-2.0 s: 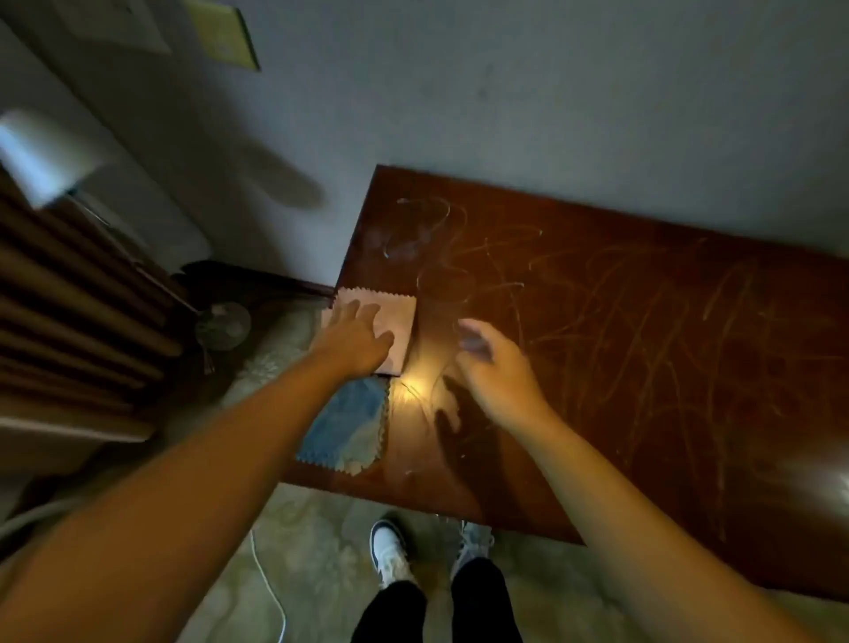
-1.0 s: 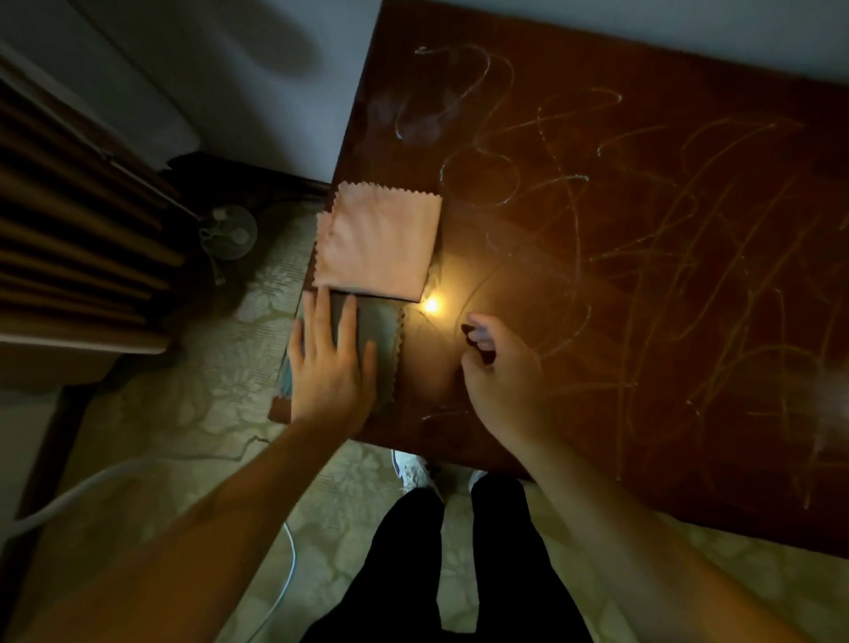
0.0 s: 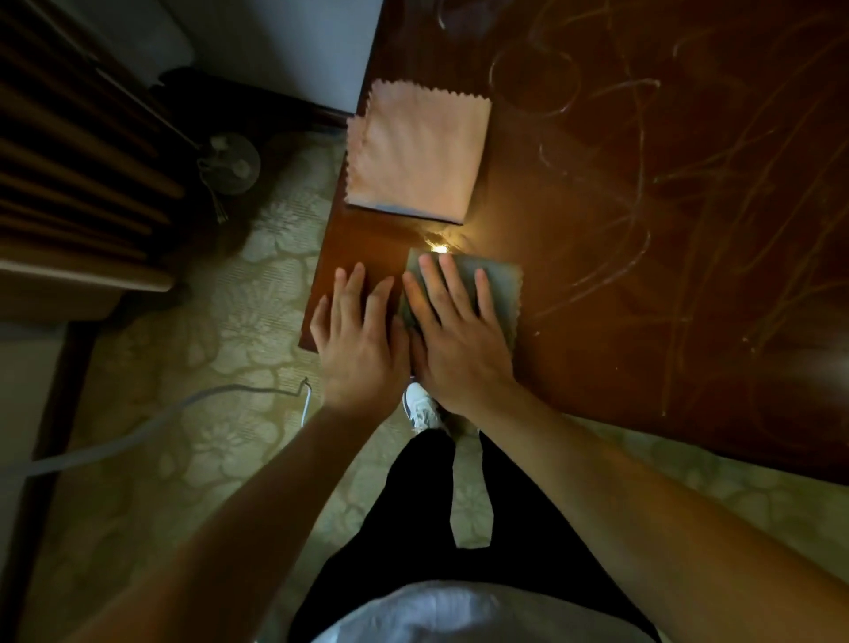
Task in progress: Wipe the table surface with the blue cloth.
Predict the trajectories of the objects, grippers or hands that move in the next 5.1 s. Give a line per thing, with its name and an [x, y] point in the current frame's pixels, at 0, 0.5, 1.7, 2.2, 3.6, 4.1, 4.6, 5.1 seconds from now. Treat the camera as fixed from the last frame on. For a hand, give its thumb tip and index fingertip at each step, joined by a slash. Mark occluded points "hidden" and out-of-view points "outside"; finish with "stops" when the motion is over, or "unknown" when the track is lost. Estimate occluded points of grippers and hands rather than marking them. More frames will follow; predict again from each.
blue cloth: [462, 310] [519, 300] [546, 307] [618, 266] [567, 220] [524, 223] [562, 140] [544, 119]
pink cloth: [418, 151] [418, 151] [418, 151] [418, 151] [405, 157] [405, 158] [404, 159] [389, 198]
left hand: [392, 317]/[383, 283] [426, 279]/[413, 233] [435, 282]/[414, 234] [499, 292]/[498, 255] [492, 139]/[480, 95] [492, 128]/[483, 88] [490, 133]/[480, 99] [471, 166]/[466, 128]
right hand: [410, 326]/[415, 275] [467, 307]/[493, 247] [498, 309]/[529, 253] [573, 265]/[611, 218] [524, 213]/[554, 166] [483, 216]/[508, 164] [512, 136]/[546, 88] [496, 125]/[517, 71]

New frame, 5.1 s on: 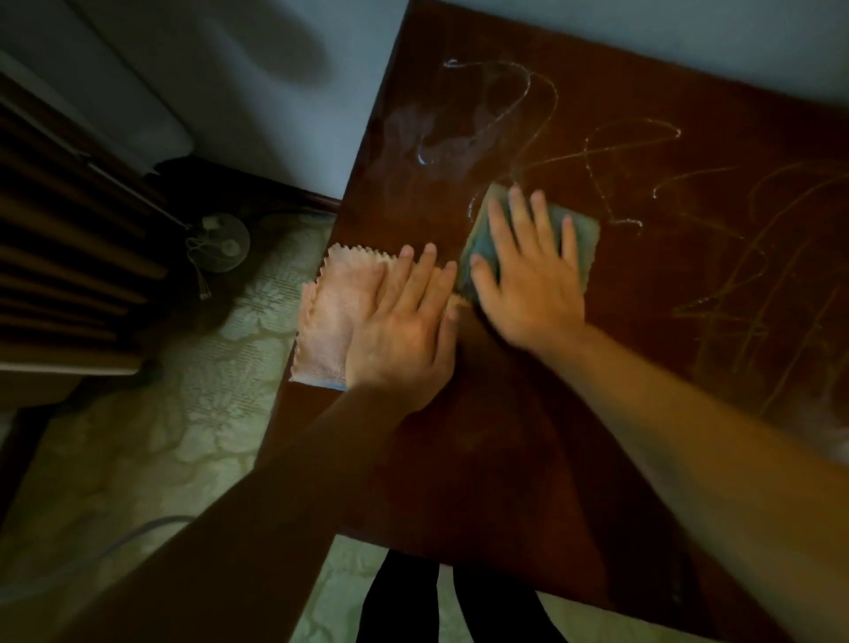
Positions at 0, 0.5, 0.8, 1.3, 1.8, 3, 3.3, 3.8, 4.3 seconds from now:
blue cloth: [527, 252] [465, 256] [441, 250] [434, 180] [419, 149] [450, 49] [438, 105] [508, 50] [522, 81]
pink cloth: [363, 321] [342, 434] [367, 422] stops
left hand: [449, 304]/[445, 261] [413, 393]/[396, 342] [350, 261]/[336, 242] [346, 242]/[336, 243] [343, 243]/[337, 250] [364, 121]/[369, 148] [367, 125]/[374, 156] [367, 124]/[370, 152] [368, 123]/[368, 150]
right hand: [477, 258]/[499, 204] [414, 273]/[425, 214] [394, 262]/[412, 205] [383, 196]/[386, 138] [373, 158]/[373, 101] [404, 54]/[419, 9] [393, 118]/[400, 75] [468, 40]/[489, 0] [482, 78]/[499, 40]

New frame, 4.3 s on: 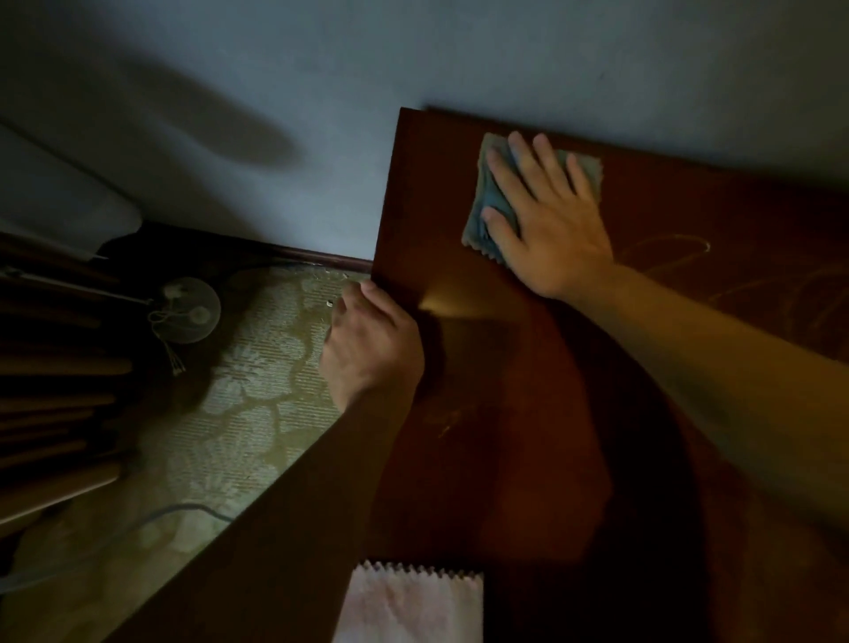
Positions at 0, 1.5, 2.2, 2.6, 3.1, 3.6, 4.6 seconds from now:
blue cloth: [533, 203] [519, 364] [509, 419] [595, 257] [648, 248] [670, 234] [677, 302]
left hand: [367, 277]/[364, 287] [364, 276]/[355, 284] [384, 285]/[364, 267] [532, 287]/[517, 249] [574, 291]/[538, 240] stops
right hand: [490, 207]/[501, 151] [469, 373]/[479, 308] [458, 428]/[474, 363] [555, 253]/[578, 199] [609, 244]/[631, 191] [628, 236]/[653, 184] [635, 301]/[651, 249]

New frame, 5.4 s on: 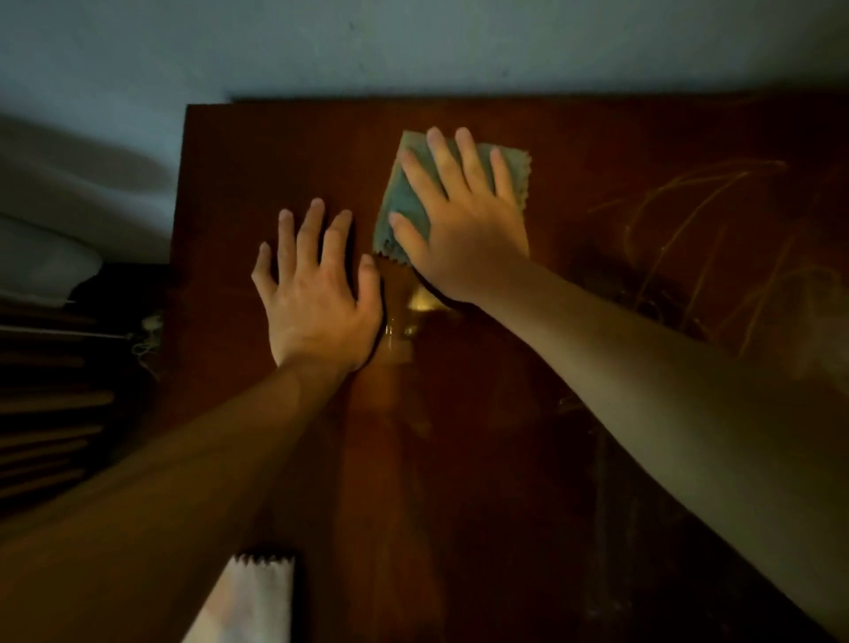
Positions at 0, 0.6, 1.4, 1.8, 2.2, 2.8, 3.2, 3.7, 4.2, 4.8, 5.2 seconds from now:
blue cloth: [452, 203] [482, 335] [530, 422] [496, 470] [507, 491] [526, 454] [556, 262] [499, 241] [440, 314] [545, 318] [604, 308]
left hand: [365, 255]/[337, 212] [367, 256]/[340, 211] [476, 358]/[479, 315] [477, 359]/[479, 316] [473, 346]/[472, 308] [484, 354]/[472, 304] [485, 350]/[467, 301] [446, 334]/[434, 294] [339, 325]/[336, 303] [480, 273]/[488, 256] [557, 223]/[554, 199]
right hand: [402, 215]/[418, 155] [423, 345]/[445, 281] [474, 408]/[508, 353] [441, 461]/[475, 402] [449, 484]/[484, 421] [468, 452]/[498, 391] [503, 260]/[532, 207] [446, 253]/[464, 194] [391, 339]/[381, 272] [482, 328]/[495, 262] [539, 308]/[570, 254]

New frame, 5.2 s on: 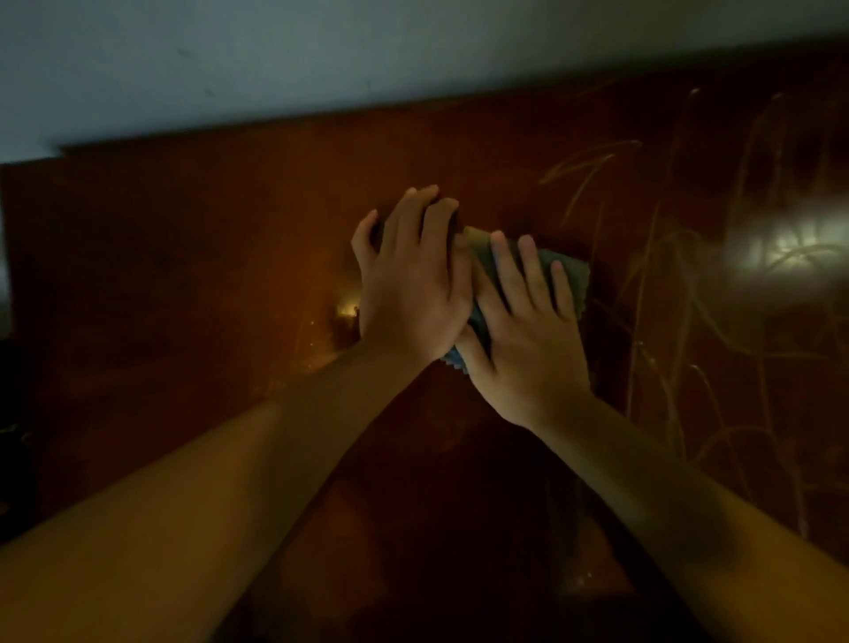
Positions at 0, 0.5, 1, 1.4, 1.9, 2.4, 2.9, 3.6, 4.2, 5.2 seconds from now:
blue cloth: [515, 308] [497, 225] [493, 198] [520, 145] [552, 156] [539, 179] [549, 285] [556, 329] [575, 409] [550, 525]
left hand: [453, 236]/[447, 210] [448, 238]/[443, 210] [448, 237]/[435, 202] [452, 243]/[432, 210] [453, 241]/[429, 207] [452, 240]/[428, 205] [457, 243]/[431, 210] [471, 425]/[453, 378] stops
right hand: [455, 320]/[474, 260] [439, 250]/[456, 186] [452, 220]/[441, 164] [475, 167]/[473, 106] [509, 179]/[505, 114] [495, 198]/[491, 137] [504, 315]/[486, 250] [509, 363]/[493, 296] [524, 435]/[515, 361] [486, 557]/[497, 469]

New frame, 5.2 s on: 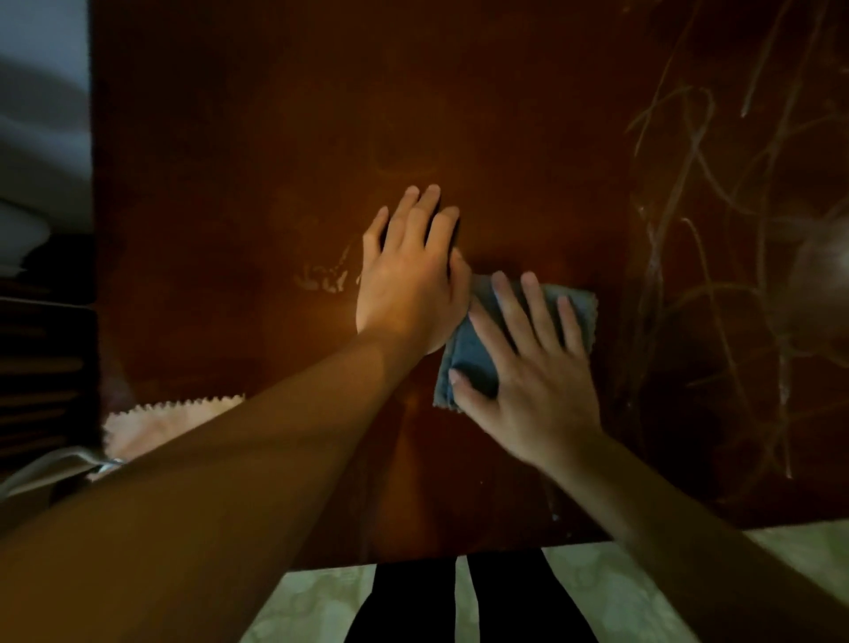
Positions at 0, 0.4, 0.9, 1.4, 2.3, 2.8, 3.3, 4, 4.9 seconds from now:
blue cloth: [517, 349] [540, 304] [558, 299] [585, 423] [573, 469] [495, 496] [590, 389] [646, 310] [648, 314]
left hand: [455, 246]/[446, 206] [455, 244]/[446, 205] [457, 244]/[448, 206] [533, 288]/[527, 247] [555, 302]/[529, 253] [546, 298]/[525, 254] [542, 292]/[528, 260] [551, 297]/[527, 261] [566, 240]/[535, 204]
right hand: [453, 367]/[475, 298] [478, 308]/[510, 246] [501, 299]/[533, 240] [534, 421]/[553, 360] [526, 465]/[555, 404] [438, 483]/[482, 426] [531, 385]/[564, 335] [590, 318]/[608, 259] [599, 322]/[609, 261]

